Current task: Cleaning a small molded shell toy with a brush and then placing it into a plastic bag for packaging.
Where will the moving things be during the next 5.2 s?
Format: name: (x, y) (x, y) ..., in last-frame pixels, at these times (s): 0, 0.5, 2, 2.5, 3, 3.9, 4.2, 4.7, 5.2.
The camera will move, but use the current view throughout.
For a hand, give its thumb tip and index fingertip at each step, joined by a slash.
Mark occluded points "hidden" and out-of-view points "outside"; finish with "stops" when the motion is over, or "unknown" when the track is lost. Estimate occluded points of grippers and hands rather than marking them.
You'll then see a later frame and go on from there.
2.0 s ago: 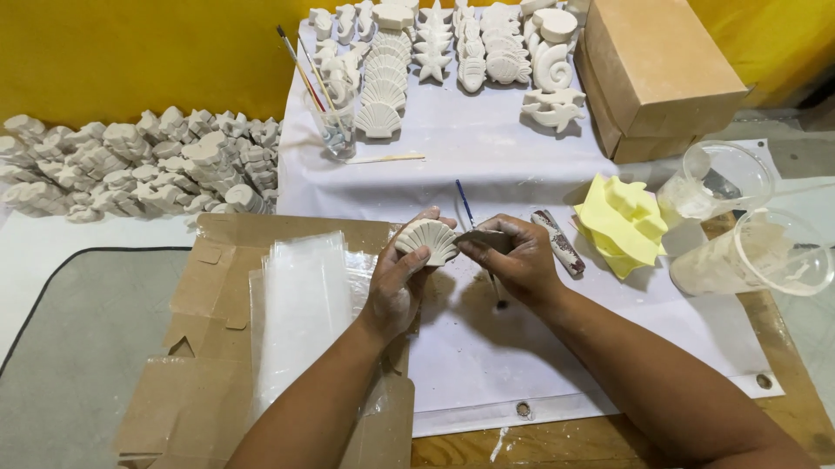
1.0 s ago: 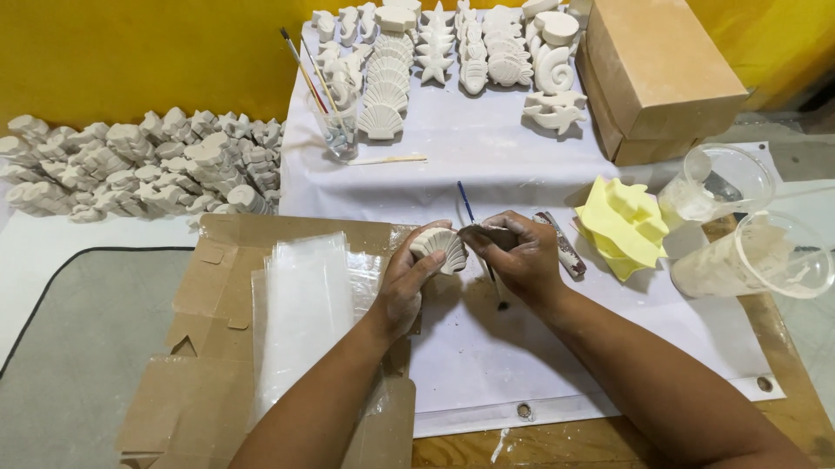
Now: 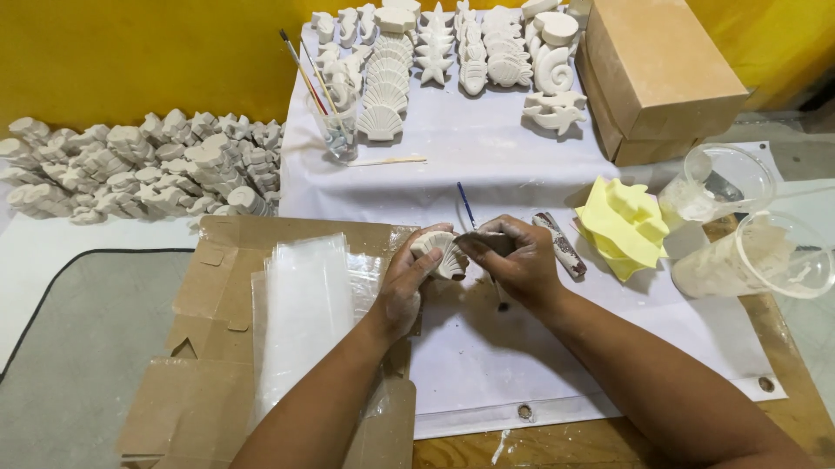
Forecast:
white plaster scallop shell: (440, 253) (439, 254) (437, 252) (435, 253) (435, 250) (402, 235) (409, 238) (421, 241) (423, 241)
gray sandpaper piece: (484, 244) (487, 241) (485, 243) (480, 247) (480, 245) (505, 219) stops
blue-handled paintbrush: (479, 242) (479, 242) (479, 242) (479, 242) (479, 242) (479, 242) (526, 214) (521, 241) (522, 241)
left hand: (437, 262)/(453, 233) (433, 260)/(448, 234) (434, 262)/(449, 232) (438, 261)/(453, 232) (437, 263)/(452, 232) (411, 241)/(411, 224) (416, 233)/(415, 223) (414, 247)/(427, 226) (418, 260)/(428, 228)
right hand: (462, 242)/(474, 242) (464, 238)/(477, 241) (460, 242)/(473, 246) (456, 246)/(468, 250) (457, 244)/(469, 246) (470, 253)/(497, 256) (496, 215)/(493, 225) (478, 229)/(474, 234) (482, 226)/(476, 235)

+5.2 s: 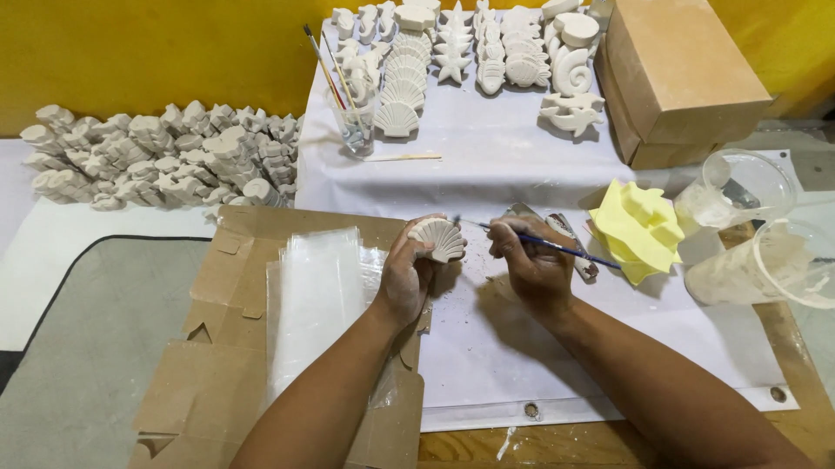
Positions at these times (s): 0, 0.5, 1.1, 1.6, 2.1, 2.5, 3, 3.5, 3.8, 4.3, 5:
blue-handled paintbrush: (536, 241) (523, 258) (547, 243) (540, 250) (538, 251) (533, 261) (540, 257) (548, 246) (561, 217) (549, 227) (559, 240)
left hand: (431, 256)/(442, 225) (424, 258)/(437, 220) (420, 258)/(436, 215) (419, 258)/(433, 215) (418, 254)/(432, 213) (417, 256)/(433, 215) (417, 254)/(431, 214) (451, 252)/(439, 228) (451, 243)/(443, 222) (437, 229)/(441, 203) (433, 228)/(448, 208)
right hand: (496, 225)/(490, 234) (477, 252)/(474, 264) (505, 223)/(498, 241) (498, 232)/(494, 246) (498, 232)/(494, 245) (485, 247)/(484, 261) (497, 242)/(491, 253) (506, 232)/(500, 240) (534, 201)/(525, 218) (515, 217)/(510, 230) (521, 227)/(513, 242)

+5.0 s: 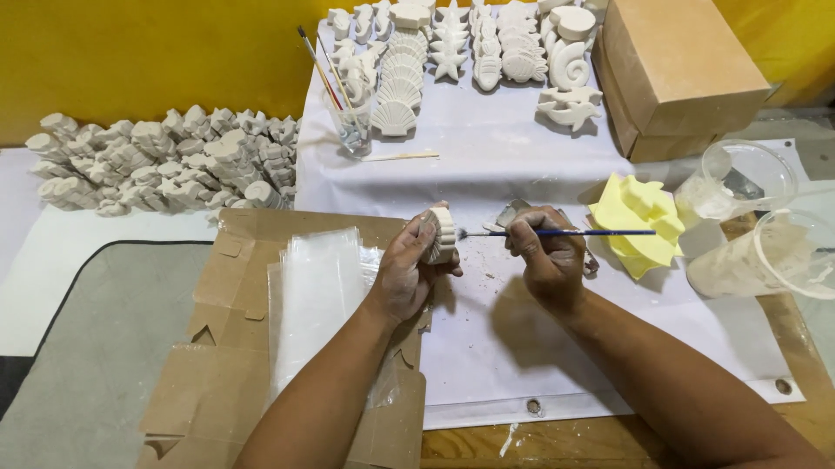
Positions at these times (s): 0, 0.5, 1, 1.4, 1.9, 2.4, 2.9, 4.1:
blue-handled paintbrush: (556, 233) (540, 256) (527, 274) (527, 270) (520, 286) (509, 289) (505, 283) (518, 248)
left hand: (431, 224)/(446, 204) (428, 227)/(446, 215) (431, 224)/(446, 229) (431, 226)/(445, 230) (430, 221)/(443, 229) (424, 220)/(438, 228) (418, 222)/(439, 220) (406, 216)/(456, 232)
right hand: (518, 221)/(511, 237) (497, 246)/(495, 259) (483, 261)/(482, 266) (484, 259)/(483, 266) (475, 273)/(471, 278) (462, 275)/(461, 277) (464, 270)/(463, 277) (486, 231)/(478, 227)

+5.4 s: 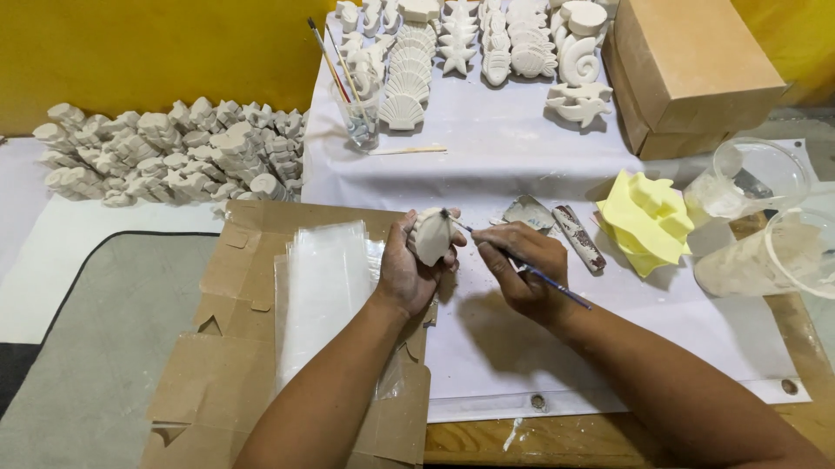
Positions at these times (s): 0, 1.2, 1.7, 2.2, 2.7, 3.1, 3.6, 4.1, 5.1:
white plaster scallop shell: (431, 236) (424, 236) (423, 235) (429, 238) (434, 240) (434, 240) (432, 240) (430, 241) (440, 254)
blue-handled paintbrush: (517, 259) (516, 281) (505, 297) (506, 284) (520, 276) (505, 280) (511, 280) (517, 278) (504, 227)
left hand: (412, 210)/(455, 210) (407, 205)/(452, 213) (406, 206)/(450, 212) (413, 211)/(454, 214) (424, 215)/(457, 209) (422, 215)/(453, 208) (419, 216)/(452, 212) (418, 215)/(455, 213) (435, 230)/(470, 231)
right hand: (484, 244)/(475, 245) (476, 259)/(470, 261) (459, 285)/(457, 291) (466, 264)/(462, 265) (480, 255)/(474, 254) (466, 261)/(460, 263) (471, 265)/(463, 271) (474, 264)/(468, 269) (473, 231)/(469, 212)

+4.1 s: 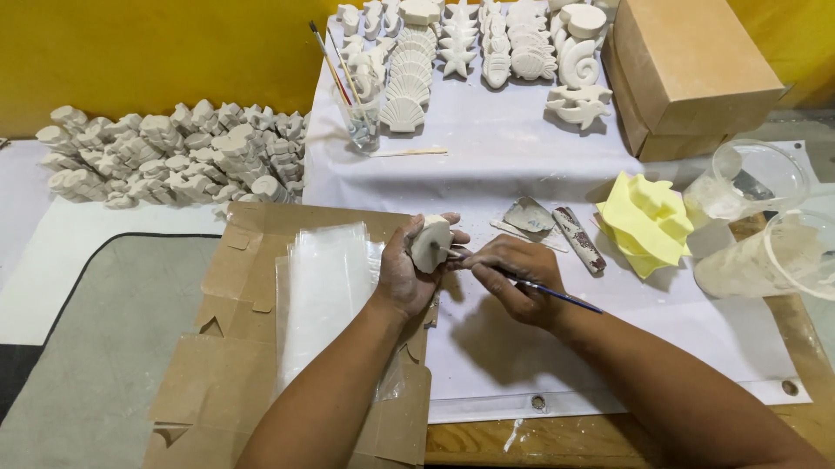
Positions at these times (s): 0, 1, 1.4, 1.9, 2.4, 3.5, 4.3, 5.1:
white plaster scallop shell: (431, 244) (441, 256) (401, 230) (396, 207) (399, 209) (341, 211) (334, 207) (419, 236)
blue-handled paintbrush: (517, 280) (497, 232) (502, 259) stops
clear plastic bag: hidden hidden hidden hidden hidden (382, 208) (387, 193) (450, 193)
left hand: (418, 218)/(455, 216) (435, 232)/(470, 234) (382, 208)/(426, 191) (379, 196)/(391, 178) (375, 204)/(393, 172) (338, 187)/(350, 171) (305, 184)/(329, 168) (443, 235)/(453, 231)
right hand: (474, 266)/(468, 271) (472, 233)/(469, 214) (483, 222)/(504, 249) (432, 280)/(428, 268) (358, 249)/(368, 234) (411, 217)/(424, 200) (424, 217)/(423, 214) (467, 171)/(484, 205)

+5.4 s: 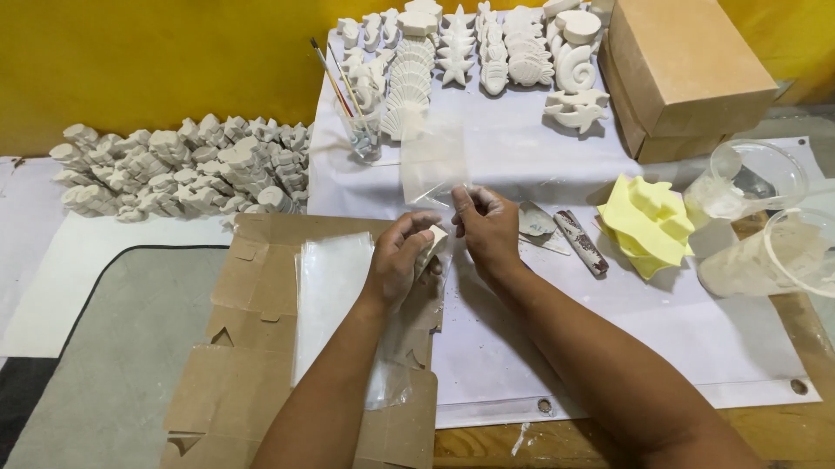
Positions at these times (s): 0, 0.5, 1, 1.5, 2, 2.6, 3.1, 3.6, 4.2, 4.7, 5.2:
white plaster scallop shell: (429, 248) (423, 239) (425, 226) (474, 193) (431, 229) (441, 227) (439, 263) (443, 262) (443, 227) (447, 219) (445, 210)
clear plastic bag: (434, 215) (435, 213) (422, 214) (421, 218) (432, 216) (435, 210) (420, 222) (409, 226) (431, 232) (452, 237) (454, 237)
left hand: (429, 235)/(443, 221) (422, 228)/(431, 198) (423, 215)/(415, 185) (404, 215)/(403, 200) (388, 212)/(384, 192) (404, 211)/(403, 193) (403, 208)/(395, 210) (404, 218)/(377, 186) (407, 217)/(406, 193) (422, 222)/(426, 194) (424, 221)/(402, 214)
right hand: (457, 186)/(452, 201) (459, 187)/(458, 190) (411, 269)/(425, 203) (482, 187)/(476, 166) (435, 234)/(424, 209) (444, 239)/(444, 194) (446, 273)/(423, 238) (453, 273)/(428, 203) (447, 241)/(455, 173) (449, 230)/(444, 211) (444, 218)/(450, 211)

